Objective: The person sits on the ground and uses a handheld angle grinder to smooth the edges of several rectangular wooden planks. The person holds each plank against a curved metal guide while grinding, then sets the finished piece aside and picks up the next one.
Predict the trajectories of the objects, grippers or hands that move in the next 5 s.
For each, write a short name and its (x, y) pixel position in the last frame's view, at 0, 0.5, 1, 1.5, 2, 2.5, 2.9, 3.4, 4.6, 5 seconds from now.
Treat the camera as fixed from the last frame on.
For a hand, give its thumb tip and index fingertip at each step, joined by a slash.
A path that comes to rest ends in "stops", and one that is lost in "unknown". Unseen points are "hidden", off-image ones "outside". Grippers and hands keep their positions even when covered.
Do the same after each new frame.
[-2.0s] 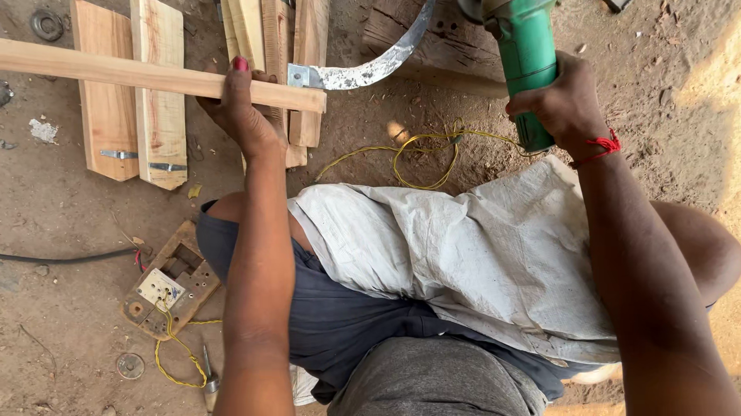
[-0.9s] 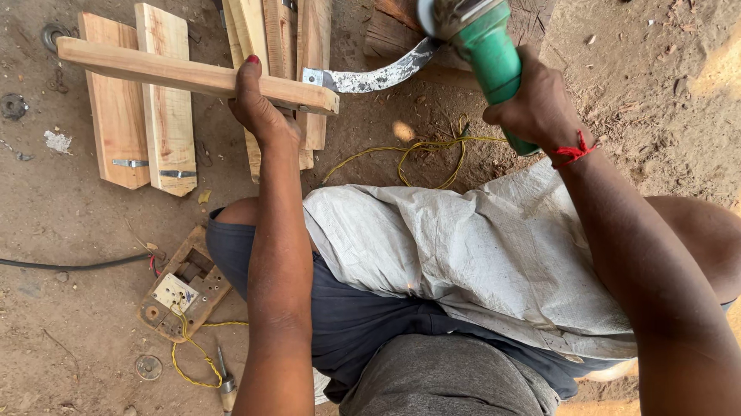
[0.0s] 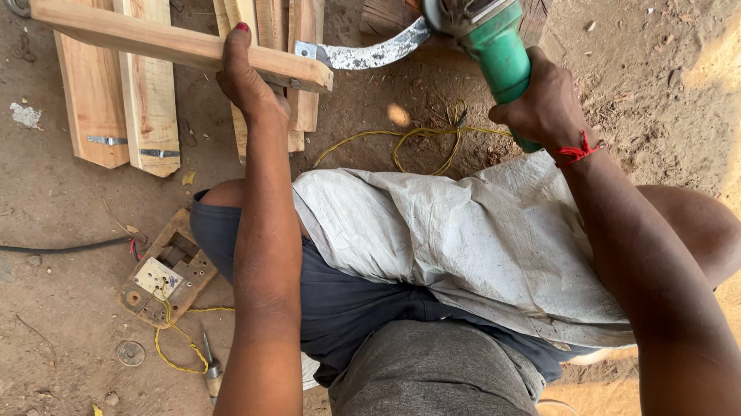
green angle grinder: (500, 53) (506, 56) (490, 61) (493, 61) (483, 66) (480, 78) (490, 66) (469, 67) (465, 50) (471, 41)
wooden plank with curved metal blade: (188, 47) (204, 52) (204, 55) (199, 58) (200, 62) (202, 59) (179, 57) (161, 62) (160, 61) (179, 59)
left hand: (238, 25)/(239, 22) (243, 29)/(243, 21) (238, 27)/(235, 23) (246, 39)/(213, 43) (247, 43)/(222, 46) (244, 31)/(229, 45) (244, 38)/(214, 44) (255, 52)/(221, 54) (227, 55)/(213, 54) (224, 46)/(227, 39)
right hand: (499, 106)/(522, 58) (496, 113)/(518, 68) (493, 110)/(513, 65) (490, 108)/(515, 59) (483, 120)/(506, 68) (491, 128)/(510, 77) (484, 119)/(512, 71) (474, 129)/(498, 73) (469, 105)/(489, 66) (475, 103)/(498, 65)

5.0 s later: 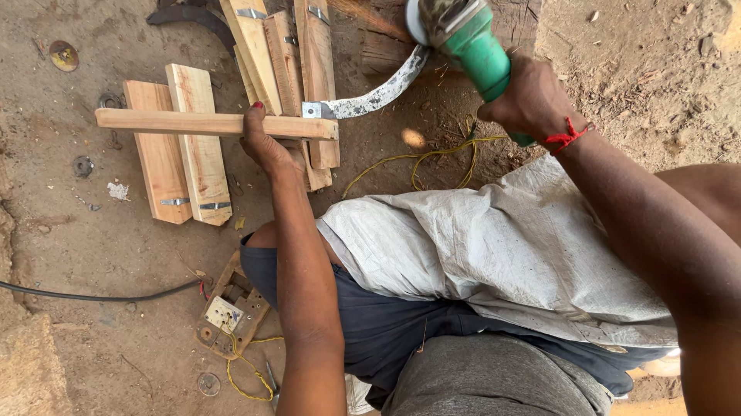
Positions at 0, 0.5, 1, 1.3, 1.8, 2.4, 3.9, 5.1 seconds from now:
green angle grinder: (477, 53) (490, 63) (479, 88) (470, 92) (499, 76) (526, 38) (442, 102) (437, 108)
wooden plank with curved metal blade: (222, 124) (229, 125) (222, 121) (233, 122) (234, 121) (217, 125) (244, 114) (225, 125)
left hand: (255, 107)/(259, 99) (257, 102)/(260, 100) (257, 97)/(264, 89) (265, 98)/(270, 90) (276, 98)/(261, 97) (286, 104)/(260, 108) (304, 90)/(269, 95) (291, 105)/(256, 106)
right hand: (492, 110)/(509, 70) (502, 118)/(520, 72) (500, 139)/(512, 89) (495, 148)/(501, 95) (506, 132)/(519, 78) (513, 89)/(530, 45) (459, 159)/(466, 115) (452, 164)/(458, 120)

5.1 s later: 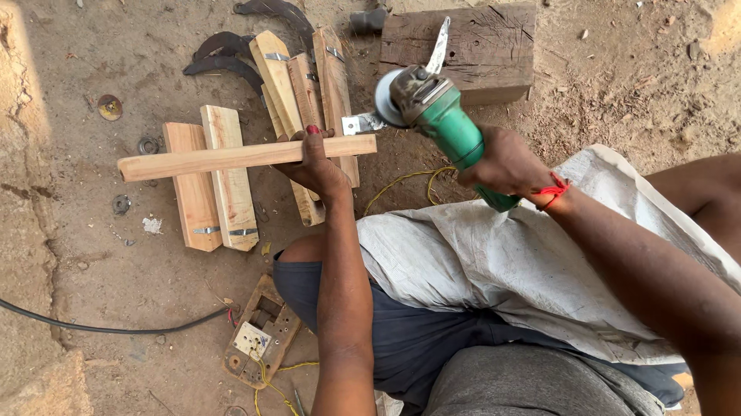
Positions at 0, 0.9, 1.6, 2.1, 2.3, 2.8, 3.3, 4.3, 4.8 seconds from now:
green angle grinder: (447, 127) (495, 50) (476, 97) (443, 134) (452, 123) (497, 62) (556, 23) (500, 73) (497, 60)
wooden plank with curved metal blade: (252, 156) (242, 159) (249, 156) (249, 149) (247, 151) (246, 146) (300, 182) (417, 195) (415, 195)
left hand: (312, 133)/(279, 138) (312, 137)/(282, 137) (316, 131)/(283, 135) (312, 127)/(281, 133) (304, 130)/(280, 136) (307, 130)/(285, 129) (266, 193)/(292, 124) (429, 212)/(431, 202) (427, 213)/(429, 205)
right hand: (466, 178)/(468, 137) (499, 111)/(517, 75) (476, 159)/(488, 124) (464, 183)/(468, 143) (468, 175)/(473, 136) (509, 114)/(521, 78) (560, 88)/(565, 57) (529, 109)/(513, 56) (526, 107)/(514, 57)

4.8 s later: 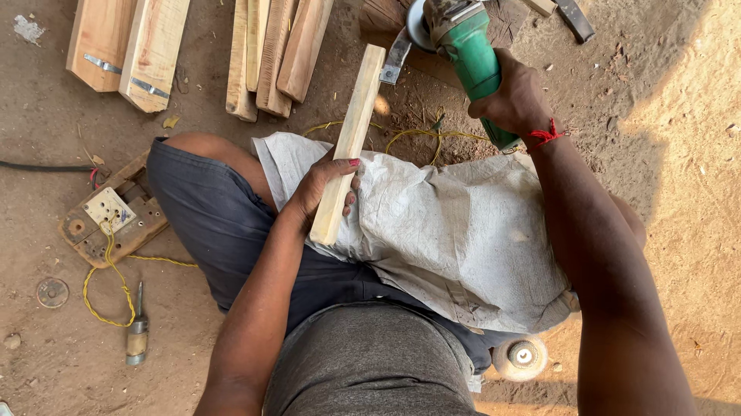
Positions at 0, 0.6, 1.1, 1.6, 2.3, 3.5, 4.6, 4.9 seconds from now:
green angle grinder: (472, 58) (465, 64) (475, 54) (465, 60) (486, 42) (470, 54) (445, 71) (446, 75)
wooden plank with curved metal blade: (350, 143) (363, 171) (375, 195) (383, 205) (384, 219) (380, 210) (335, 160) (335, 161)
left hand: (353, 163)/(358, 161) (376, 188)/(375, 173) (394, 210)/(391, 196) (401, 221)/(394, 205) (404, 230)/(387, 202) (392, 218)/(395, 213) (341, 186)/(346, 177) (341, 188)/(347, 176)
right hand: (477, 113)/(486, 63) (475, 114)/(485, 62) (476, 106)/(488, 61) (472, 112)/(488, 66) (476, 97)/(501, 58) (470, 105)/(492, 68) (457, 127)/(466, 84) (458, 129)/(466, 84)

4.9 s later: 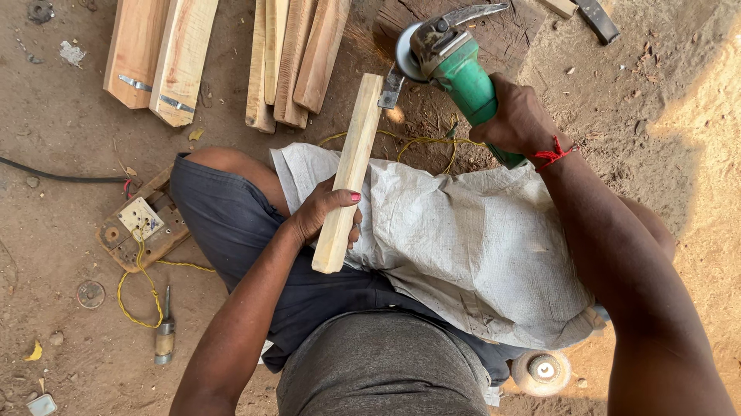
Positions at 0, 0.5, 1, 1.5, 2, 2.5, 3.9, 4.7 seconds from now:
green angle grinder: (463, 81) (466, 75) (465, 79) (471, 72) (490, 58) (478, 66) (454, 95) (429, 107)
wooden plank with curved metal blade: (351, 170) (357, 181) (373, 206) (386, 221) (395, 231) (392, 237) (239, 87) (239, 87)
left hand: (355, 197)/(363, 184) (360, 201)/(370, 204) (381, 223)/(387, 224) (397, 238)/(405, 241) (403, 244)/(417, 249) (396, 250)/(412, 257) (240, 79)/(211, 60) (234, 78)/(209, 58)
right hand: (475, 135)/(484, 90) (479, 131)/(487, 83) (475, 128)/(488, 82) (479, 125)/(491, 84) (488, 116)/(507, 78) (483, 120)/(501, 82) (457, 151)/(469, 98) (435, 157)/(448, 110)

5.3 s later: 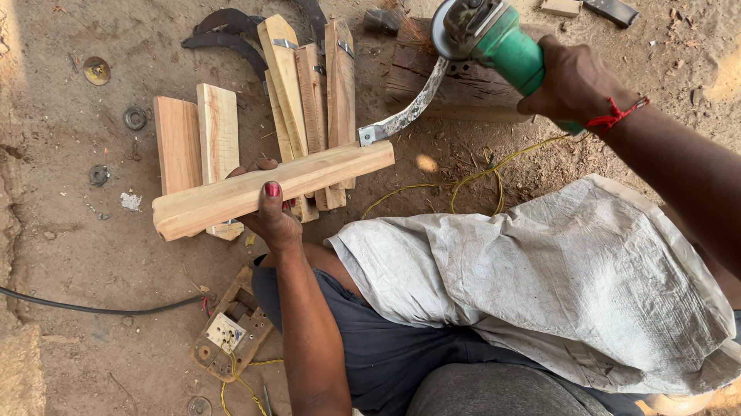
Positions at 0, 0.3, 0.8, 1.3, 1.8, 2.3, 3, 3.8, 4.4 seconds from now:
green angle grinder: (507, 53) (512, 36) (499, 113) (490, 96) (520, 68) (494, 96) (519, 51) outside outside
wooden plank with curved metal blade: (278, 185) (303, 226) (436, 255) (448, 264) (469, 274) (307, 228) (270, 199) (309, 89) outside
left hand: (271, 186)/(239, 168) (338, 223)/(281, 197) (444, 266)/(444, 270) (474, 273)/(454, 266) (499, 271)/(471, 262) (317, 221)/(271, 210) (268, 192)/(248, 181) (374, 77)/(237, 74) (443, 3)/outside
right hand: (531, 104)/(542, 62) (529, 90)/(535, 45) (532, 157)/(520, 113) (511, 140)/(510, 101) (530, 119)/(550, 83) (513, 148)/(513, 105) (540, 102)/(547, 59) (665, 55)/outside (719, 43)/outside

